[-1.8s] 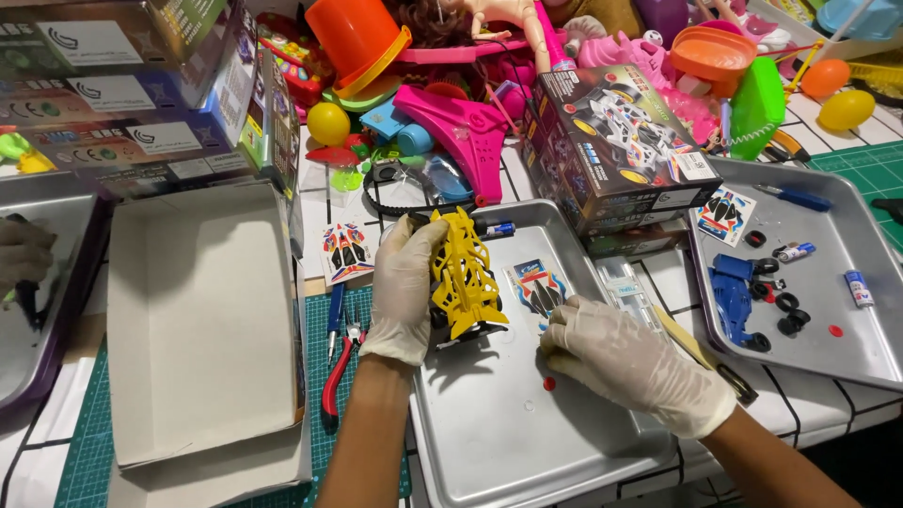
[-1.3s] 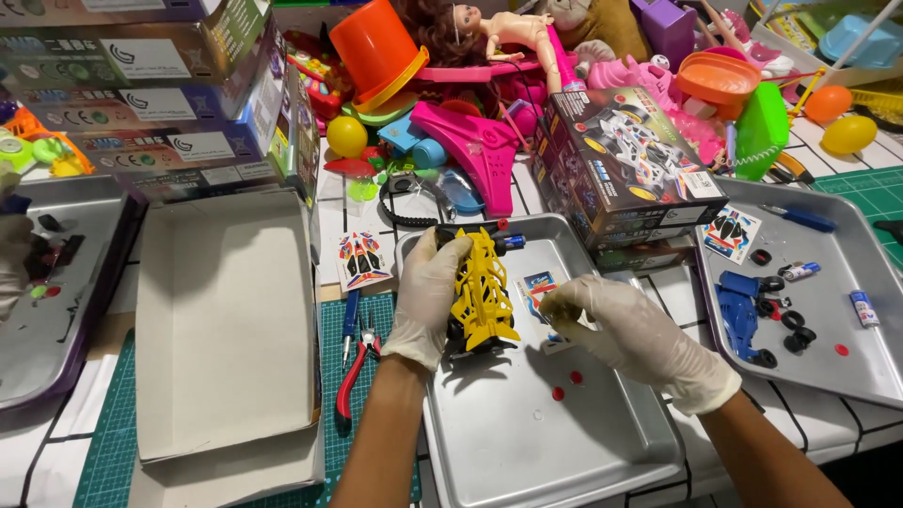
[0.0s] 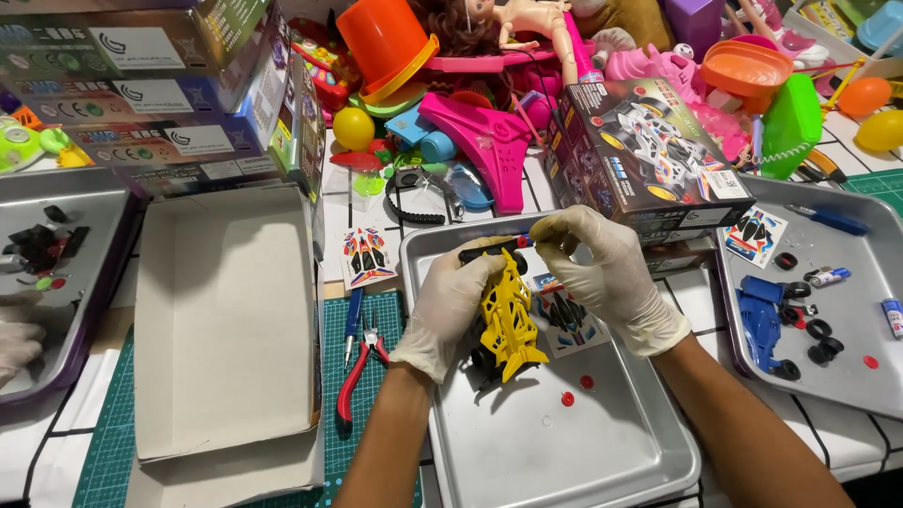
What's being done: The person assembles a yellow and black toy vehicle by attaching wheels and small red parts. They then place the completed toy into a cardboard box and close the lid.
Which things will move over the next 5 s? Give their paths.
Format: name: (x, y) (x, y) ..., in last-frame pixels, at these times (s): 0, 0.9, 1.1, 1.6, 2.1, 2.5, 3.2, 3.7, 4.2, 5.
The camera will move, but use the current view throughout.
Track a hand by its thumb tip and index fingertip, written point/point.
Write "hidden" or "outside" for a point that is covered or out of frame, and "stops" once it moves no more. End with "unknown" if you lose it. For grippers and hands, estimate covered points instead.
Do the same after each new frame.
yellow and black toy car: (506, 316) (510, 319) (511, 319) (520, 323) (523, 325) (524, 325) (523, 324) (523, 325) (522, 322) (514, 319)
left hand: (520, 257)/(518, 243) (531, 267)/(530, 245) (532, 270)/(533, 243) (532, 276)/(529, 246) (536, 274)/(531, 246) (533, 273)/(529, 245) (530, 271)/(529, 244) (530, 270)/(532, 243) (529, 269)/(530, 243) (519, 266)/(522, 243)
right hand: (538, 241)/(536, 233) (541, 241)/(541, 242) (544, 240)/(541, 247) (545, 244)/(542, 249) (550, 245)/(546, 248) (545, 247)/(545, 245) (544, 245)/(544, 244) (548, 243)/(548, 244) (545, 248)/(548, 243) (554, 292)/(551, 284)

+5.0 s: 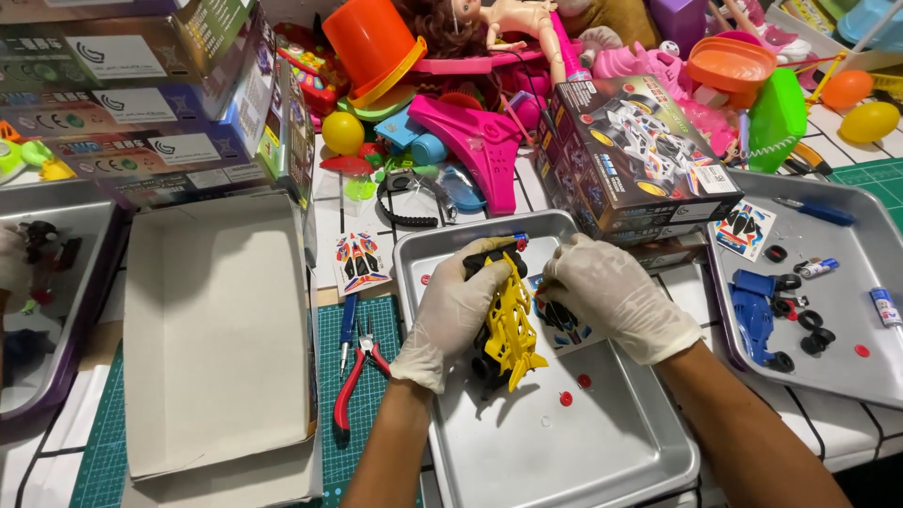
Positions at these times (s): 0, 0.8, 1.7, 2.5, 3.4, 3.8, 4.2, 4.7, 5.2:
left hand: (512, 266)/(515, 244) (515, 269)/(520, 242) (520, 271)/(522, 244) (526, 273)/(527, 246) stops
right hand: (549, 291)/(546, 283) (561, 290)/(555, 279) (543, 243)/(538, 240) (533, 248)/(537, 232) (534, 250)/(540, 244) (536, 250)/(538, 247) (538, 248)/(539, 244) (538, 251)/(538, 245) (531, 256)/(535, 245)

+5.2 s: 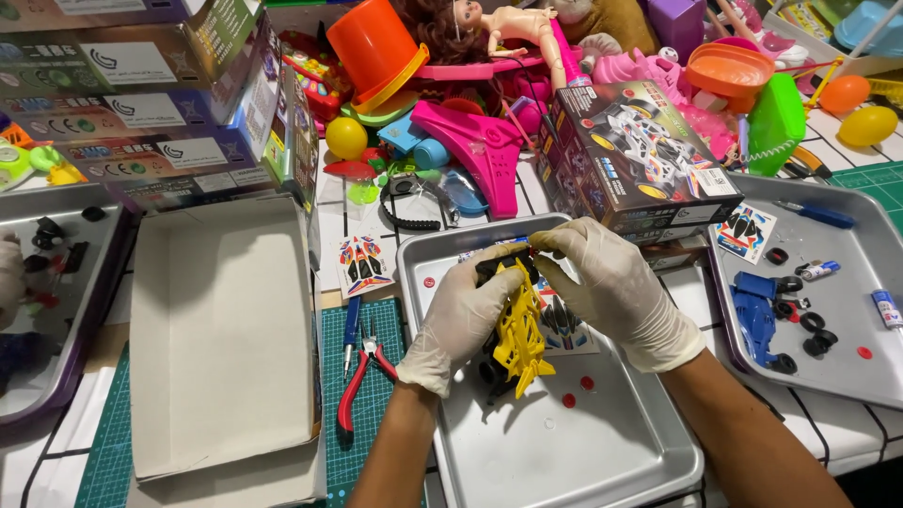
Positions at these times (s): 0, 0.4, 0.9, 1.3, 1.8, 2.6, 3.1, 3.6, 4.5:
right hand: (533, 258)/(538, 246) (540, 250)/(543, 249) (543, 250)/(543, 247) (552, 246)/(549, 250) (553, 245)/(553, 249) (547, 249)/(548, 248) (546, 242)/(551, 236) (559, 240)/(560, 245) (556, 242)/(558, 249)

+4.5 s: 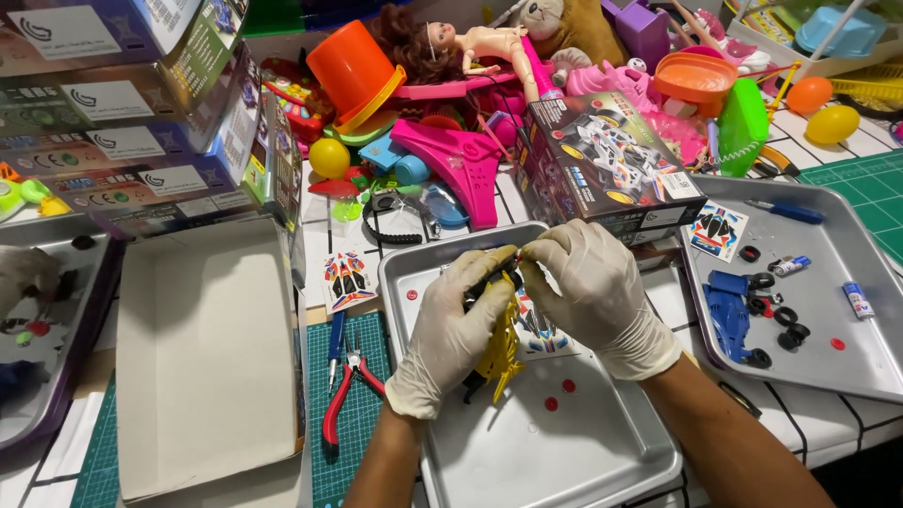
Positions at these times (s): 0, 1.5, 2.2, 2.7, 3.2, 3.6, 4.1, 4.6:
yellow and black toy car: (498, 329) (511, 301) (508, 296) (515, 303) (506, 293) (512, 296) (469, 296) (483, 300)
small red roller: (519, 255) (534, 252) (536, 251) (537, 250) hidden hidden hidden (510, 243)
left hand: (512, 282)/(512, 247) (531, 301)/(526, 234) (523, 299)/(515, 230) (528, 302)/(533, 231) (520, 294)/(512, 225) (528, 299)/(524, 230) (469, 262)/(444, 220) (496, 287)/(479, 260)
right hand: (528, 249)/(529, 257) (542, 253)/(534, 248) (537, 242)/(540, 245) (537, 256)/(529, 253) (534, 243)/(535, 243) (538, 246)/(539, 249) (538, 321)/(533, 320) (574, 385)/(585, 384)

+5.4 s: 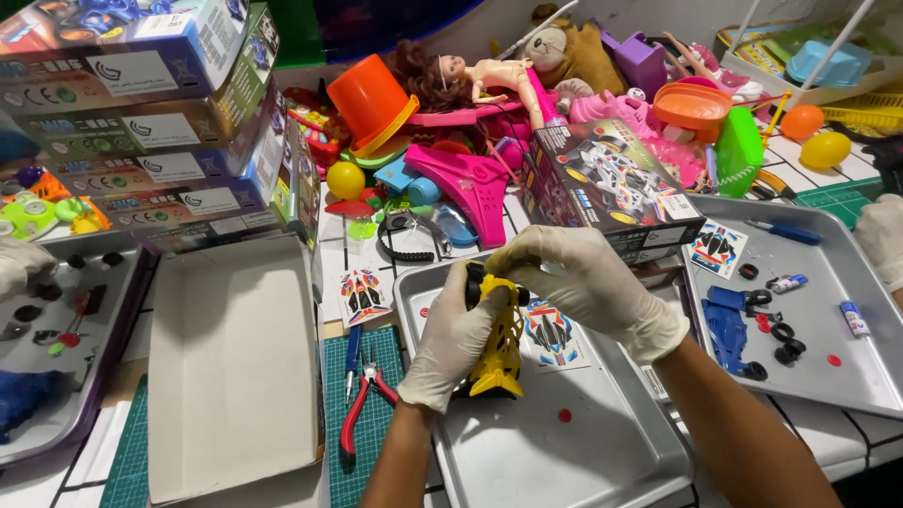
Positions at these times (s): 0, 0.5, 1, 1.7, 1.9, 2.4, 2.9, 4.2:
yellow and black toy car: (497, 336) (503, 349) (507, 351) (505, 350) (507, 344) (494, 323) (494, 325) (501, 332)
small red roller: hidden hidden (489, 280) (486, 278) (485, 276) (460, 261) (464, 264) (483, 264)
left hand: (513, 290)/(499, 271) (516, 296)/(510, 272) (515, 296)/(512, 276) (515, 311)/(513, 283) (515, 309)/(511, 280) (495, 281)/(487, 262) (498, 286)/(488, 261) (515, 297)/(510, 251)
right hand: (507, 269)/(493, 265) (492, 274)/(484, 270) (492, 271)/(484, 271) (490, 276)/(479, 264) (502, 266)/(494, 253) (591, 395)/(586, 385) (585, 382)/(582, 376) (499, 263)/(493, 255)

